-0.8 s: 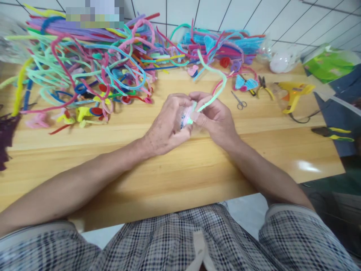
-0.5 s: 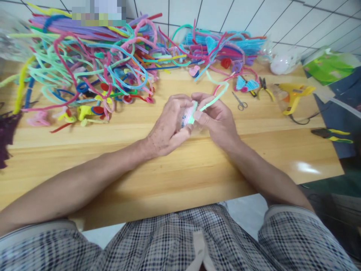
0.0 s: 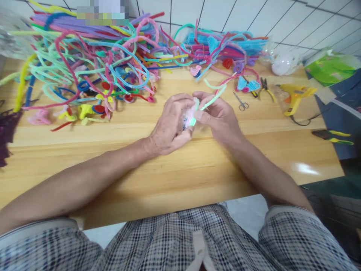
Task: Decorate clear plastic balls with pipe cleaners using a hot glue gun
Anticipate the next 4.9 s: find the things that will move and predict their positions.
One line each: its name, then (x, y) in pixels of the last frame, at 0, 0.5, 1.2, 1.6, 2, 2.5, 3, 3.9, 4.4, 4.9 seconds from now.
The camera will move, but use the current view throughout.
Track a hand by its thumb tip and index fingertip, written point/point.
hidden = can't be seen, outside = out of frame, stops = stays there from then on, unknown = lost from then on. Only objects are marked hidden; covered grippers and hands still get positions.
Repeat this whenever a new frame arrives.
clear plastic ball: (192, 117) (192, 117) (195, 121) (194, 119) (194, 120) (193, 116) (193, 114) (186, 108) stops
light green pipe cleaner: (222, 89) (221, 88) (217, 83) (218, 82) (214, 81) (215, 81) (216, 83) (203, 73) (200, 70) (206, 71)
left hand: (196, 134)/(198, 104) (196, 133)/(197, 106) (197, 136)/(202, 110) (197, 136)/(203, 111) (196, 136)/(202, 110) (197, 135)/(201, 103) (198, 134)/(199, 98) (193, 132)/(191, 91) (192, 126)/(190, 91) (192, 126)/(192, 95)
right hand: (193, 114)/(198, 111) (192, 112)/(196, 109) (197, 122)/(197, 114) (193, 123)/(201, 111) (196, 119)/(199, 109) (197, 114)/(198, 105) (198, 115)/(200, 103) (190, 112)/(193, 100) (188, 111)/(190, 101) (188, 110)/(190, 102)

